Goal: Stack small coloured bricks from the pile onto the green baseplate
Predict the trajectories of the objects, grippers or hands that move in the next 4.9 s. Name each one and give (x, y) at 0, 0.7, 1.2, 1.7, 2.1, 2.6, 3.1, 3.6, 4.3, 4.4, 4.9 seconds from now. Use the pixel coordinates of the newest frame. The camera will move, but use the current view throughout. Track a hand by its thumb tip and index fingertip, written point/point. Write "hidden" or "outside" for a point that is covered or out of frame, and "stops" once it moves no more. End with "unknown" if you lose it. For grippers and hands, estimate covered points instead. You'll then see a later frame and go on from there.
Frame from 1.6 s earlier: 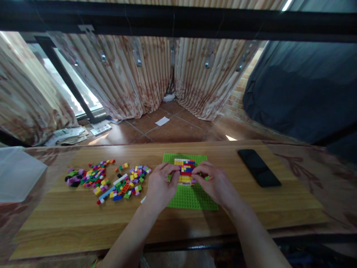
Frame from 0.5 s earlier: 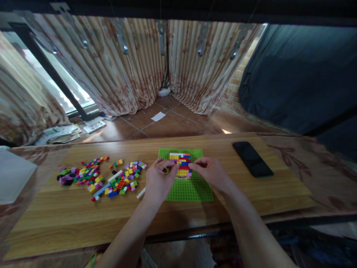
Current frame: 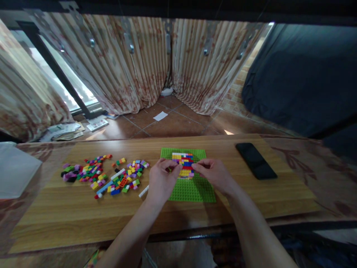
long white brick: (144, 191) (144, 191) (144, 191) (144, 191) (141, 191) (179, 169) (182, 172) (186, 171) stops
left hand: (179, 166)/(180, 169) (178, 165)/(179, 170) (134, 158)/(137, 162) (114, 172)/(118, 176) (127, 165)/(125, 176) (168, 168)/(173, 172) (177, 170)/(180, 171) stops
right hand: (191, 165)/(192, 171) (192, 163)/(195, 170) (199, 151)/(199, 156) (153, 189)/(147, 188) (146, 190)/(144, 194) (186, 170)/(185, 172) (188, 172)/(186, 174) (189, 170)/(191, 170) (190, 167)/(194, 175) stops

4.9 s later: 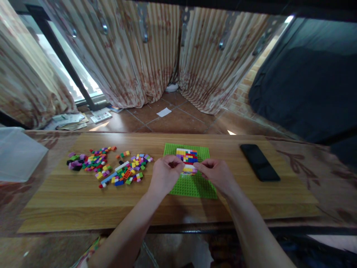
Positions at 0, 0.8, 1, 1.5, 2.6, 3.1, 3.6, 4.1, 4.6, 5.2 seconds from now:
long white brick: (122, 166) (122, 166) hidden hidden hidden hidden hidden (148, 158) (180, 163) (187, 167)
left hand: (182, 164)/(184, 167) (152, 157)/(156, 159) (129, 163)/(135, 163) (125, 166)/(125, 165) (126, 164)/(129, 167) (130, 164)/(129, 166) (127, 163)/(130, 163) (150, 155)/(151, 152) (178, 161)/(176, 161) (183, 167)/(183, 168)
right hand: (194, 163)/(197, 172) (199, 156)/(199, 165) (198, 156)/(199, 165) (196, 157)/(199, 164) (196, 157)/(197, 164) (196, 157)/(197, 165) (197, 157)/(197, 164) (205, 151)/(201, 157) (185, 170)/(183, 167) (194, 168)/(191, 170)

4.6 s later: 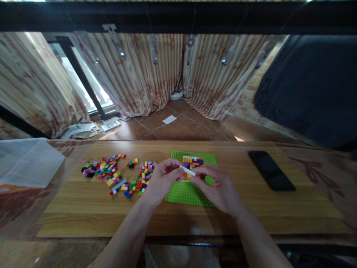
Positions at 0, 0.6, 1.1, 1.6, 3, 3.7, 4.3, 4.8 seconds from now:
long white brick: (187, 171) (195, 175) (198, 177) (197, 177) (189, 199) (194, 191) (195, 179) (195, 178)
left hand: (186, 169)/(184, 168) (191, 175)/(191, 176) (191, 178)/(194, 180) (190, 178)/(191, 178) (177, 162)/(177, 171) (189, 194)/(190, 199) (193, 179)/(197, 188) (184, 171)/(186, 171)
right hand: (193, 178)/(191, 175) (201, 176)/(199, 177) (204, 174)/(202, 175) (202, 174)/(203, 176) (205, 163)/(210, 173) (210, 164)/(210, 169) (199, 180)/(195, 178) (201, 179)/(202, 181)

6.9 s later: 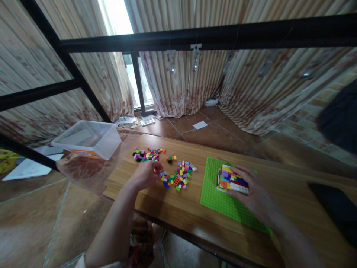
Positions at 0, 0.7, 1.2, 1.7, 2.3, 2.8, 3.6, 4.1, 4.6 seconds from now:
orange brick: (176, 181) (176, 181) (176, 176) (216, 174) (225, 178) (222, 184) stops
left hand: (159, 176)/(162, 176) (175, 181)/(181, 182) (176, 180)/(179, 178) (220, 174)/(217, 174) (217, 172)/(217, 179) (225, 178)/(221, 179) (227, 178)/(223, 178) (226, 178)/(221, 178) (209, 172)/(210, 175)
right hand: (228, 187)/(229, 169) (228, 191)/(227, 172) (228, 191)/(227, 171) (230, 189)/(230, 170) (224, 180)/(221, 176) (226, 182)/(222, 178) (227, 176)/(235, 166) stops

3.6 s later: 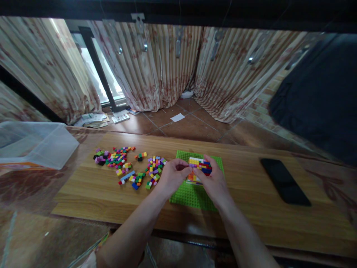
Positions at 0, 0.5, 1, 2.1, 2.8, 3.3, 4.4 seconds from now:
left hand: (194, 168)/(190, 169) (193, 169)/(189, 169) (177, 166)/(178, 169) (142, 170)/(144, 172) (143, 161)/(149, 160) (156, 164)/(162, 162) (189, 174)/(195, 175)

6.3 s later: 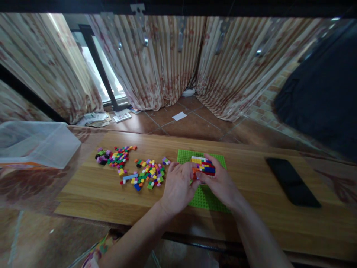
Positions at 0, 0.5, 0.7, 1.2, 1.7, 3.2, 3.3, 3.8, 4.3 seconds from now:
left hand: (198, 179)/(197, 171) (197, 181)/(197, 172) (196, 181)/(197, 170) (144, 175)/(156, 173) (154, 169)/(157, 171) (193, 174)/(193, 174) (193, 174)/(194, 174) (188, 173)/(192, 172) (173, 164)/(177, 164)

